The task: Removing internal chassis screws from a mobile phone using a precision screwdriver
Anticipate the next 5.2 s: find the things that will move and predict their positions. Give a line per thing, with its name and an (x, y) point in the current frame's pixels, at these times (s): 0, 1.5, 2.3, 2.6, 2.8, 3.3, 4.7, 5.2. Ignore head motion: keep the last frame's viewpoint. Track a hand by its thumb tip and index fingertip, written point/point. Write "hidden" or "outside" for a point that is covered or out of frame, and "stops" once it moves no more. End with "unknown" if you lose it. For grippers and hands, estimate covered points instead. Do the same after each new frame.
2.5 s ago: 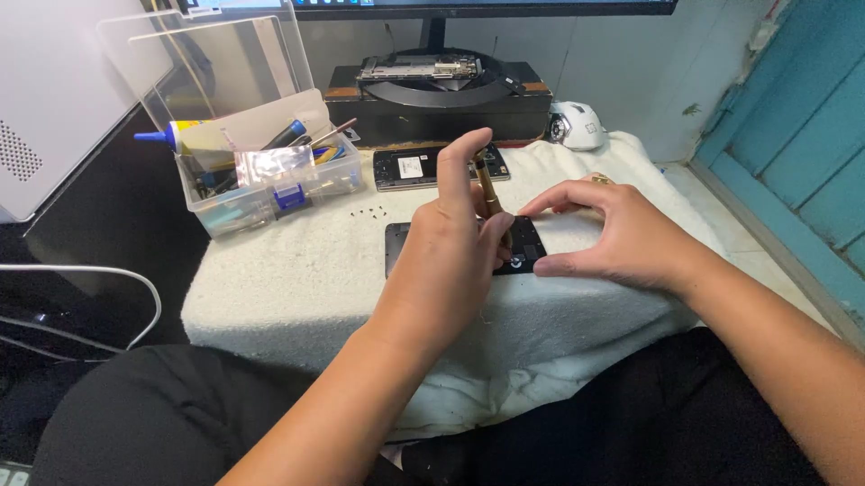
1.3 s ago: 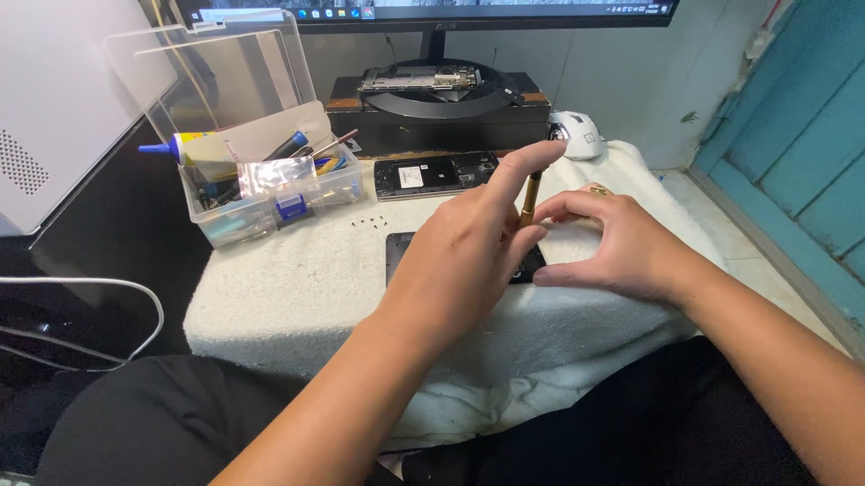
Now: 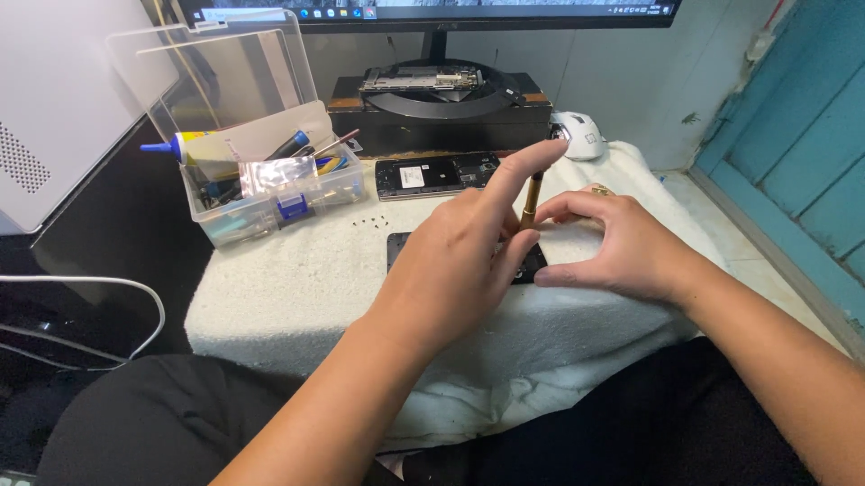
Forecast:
gold precision screwdriver: (531, 198) (327, 173) (464, 175) (519, 207) (526, 205) (578, 207) (565, 203) (504, 176)
black phone with exposed chassis: (464, 258) (463, 258) (481, 256) (463, 259) stops
left hand: (528, 239)/(555, 152) (345, 190)/(335, 170) (485, 205)/(441, 119) (523, 228)/(514, 145) (526, 233)/(530, 145) (577, 228)/(620, 163) (548, 234)/(593, 143) (527, 218)/(500, 106)

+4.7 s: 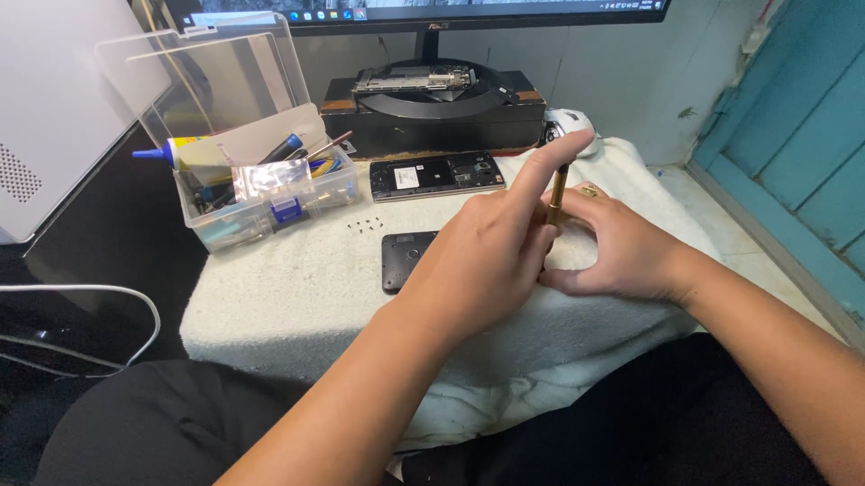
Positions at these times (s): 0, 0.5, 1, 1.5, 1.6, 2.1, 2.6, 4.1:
gold precision screwdriver: (556, 203) (494, 177) (286, 181) (281, 176) (257, 166) (493, 184) (509, 196) (552, 189)
left hand: (539, 233)/(582, 142) (519, 218)/(488, 106) (314, 197)/(298, 188) (307, 182)/(290, 179) (285, 168)/(264, 167) (503, 210)/(485, 134) (526, 211)/(503, 139) (544, 217)/(580, 146)
right hand: (541, 275)/(514, 220) (543, 281)/(521, 220) (547, 280)/(514, 223) (542, 280)/(515, 223) (541, 283)/(516, 224) (540, 281)/(517, 220) (549, 281)/(517, 218) (540, 280)/(556, 243)

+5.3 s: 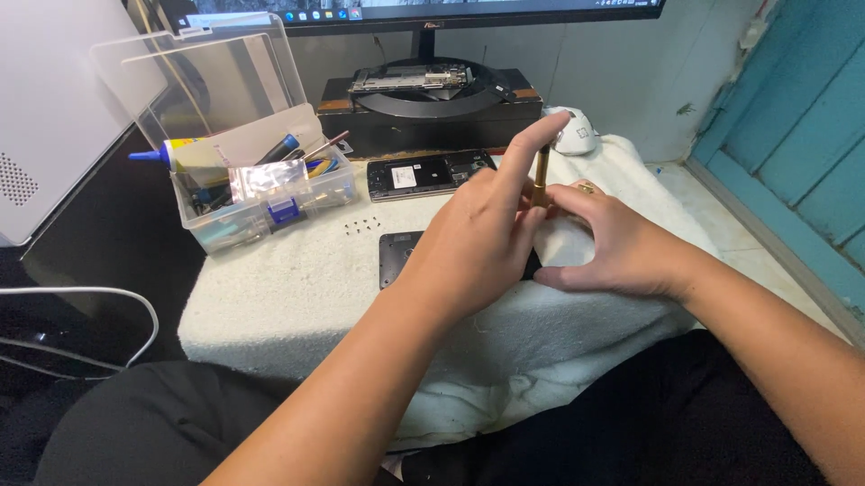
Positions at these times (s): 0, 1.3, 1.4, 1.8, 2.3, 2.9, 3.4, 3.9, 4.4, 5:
gold precision screwdriver: (539, 186) (331, 134) (375, 132) (505, 177) (516, 178) (540, 168) (554, 171) (546, 169) stops
left hand: (534, 214)/(563, 123) (354, 144)/(340, 135) (397, 154)/(379, 130) (513, 198)/(499, 134) (523, 197)/(512, 131) (541, 191)/(551, 126) (527, 213)/(577, 129) (540, 193)/(562, 125) (546, 204)/(566, 118) (533, 204)/(563, 111)
right hand: (539, 277)/(534, 235) (544, 275)/(514, 205) (545, 275)/(514, 205) (544, 277)/(517, 209) (542, 278)/(519, 212) (539, 277)/(525, 215) (543, 282)/(536, 236) (541, 280)/(533, 233) (543, 279)/(528, 229) (543, 278)/(527, 223)

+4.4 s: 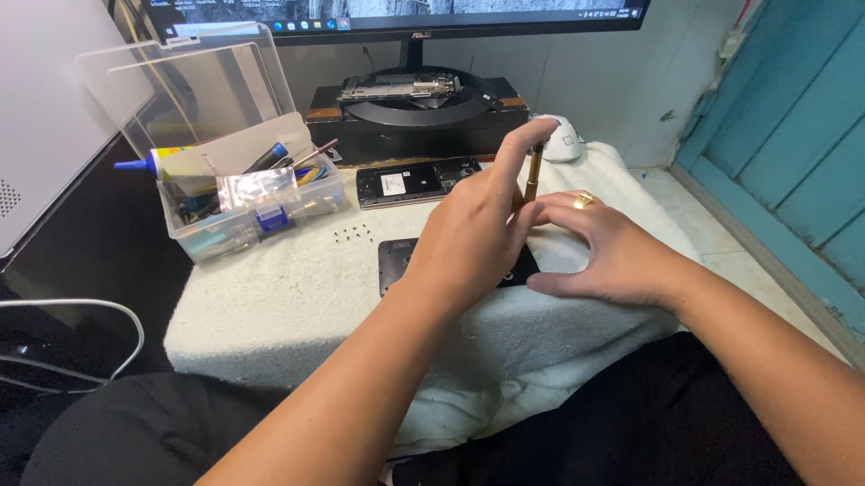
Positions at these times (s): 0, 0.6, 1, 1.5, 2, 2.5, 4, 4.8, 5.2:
gold precision screwdriver: (532, 178) (530, 178) (499, 172) (283, 178) (315, 187) (432, 162) (526, 170) stops
left hand: (531, 212)/(549, 128) (518, 212)/(545, 121) (506, 200)/(494, 115) (312, 194)/(289, 177) (330, 195)/(320, 187) (443, 181)/(413, 122) (523, 192)/(542, 123) (515, 198)/(544, 119) (513, 197)/(533, 114)

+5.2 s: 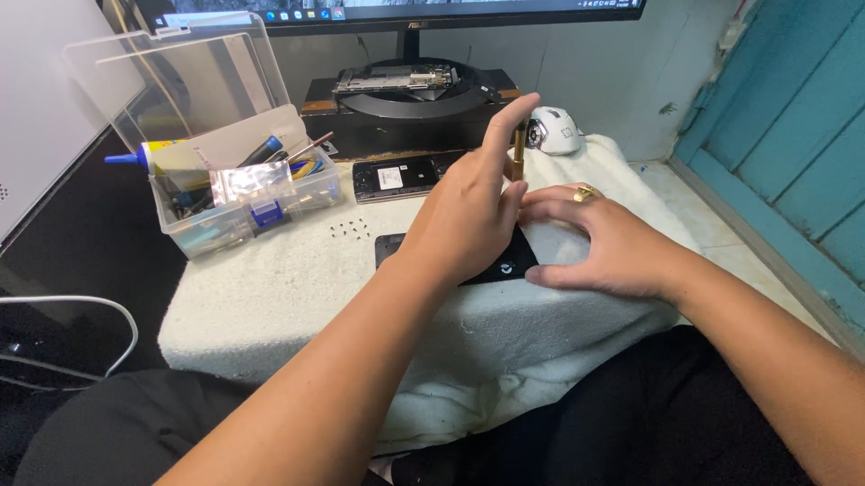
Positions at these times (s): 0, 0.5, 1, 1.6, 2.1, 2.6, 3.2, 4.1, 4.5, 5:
gold precision screwdriver: (518, 159) (491, 144) (270, 167) (276, 159) (399, 170) (460, 169) (496, 161) (489, 159) (486, 159) (472, 156)
left hand: (511, 189)/(532, 103) (493, 177)/(478, 80) (291, 188)/(273, 171) (297, 166)/(279, 157) (407, 180)/(378, 114) (460, 179)/(450, 118) (486, 189)/(514, 118) (488, 184)/(503, 104) (486, 188)/(497, 107) (475, 184)/(468, 94)

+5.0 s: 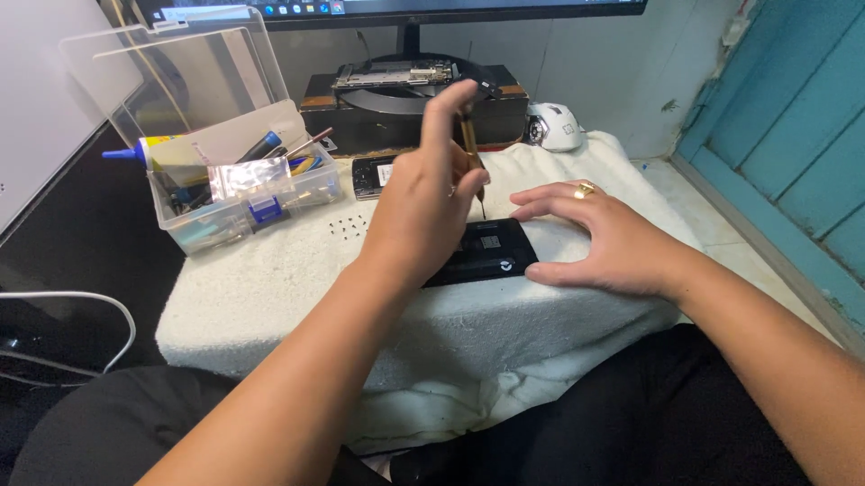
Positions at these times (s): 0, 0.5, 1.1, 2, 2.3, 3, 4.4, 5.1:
gold precision screwdriver: (472, 151) (269, 175) (273, 195) (249, 197) (285, 188) (409, 174) (433, 162) (389, 156)
left hand: (475, 180)/(468, 89) (292, 184)/(271, 168) (291, 198)/(275, 192) (266, 192)/(249, 197) (305, 184)/(283, 173) (415, 179)/(391, 128) (442, 181)/(431, 104) (406, 174)/(361, 90)

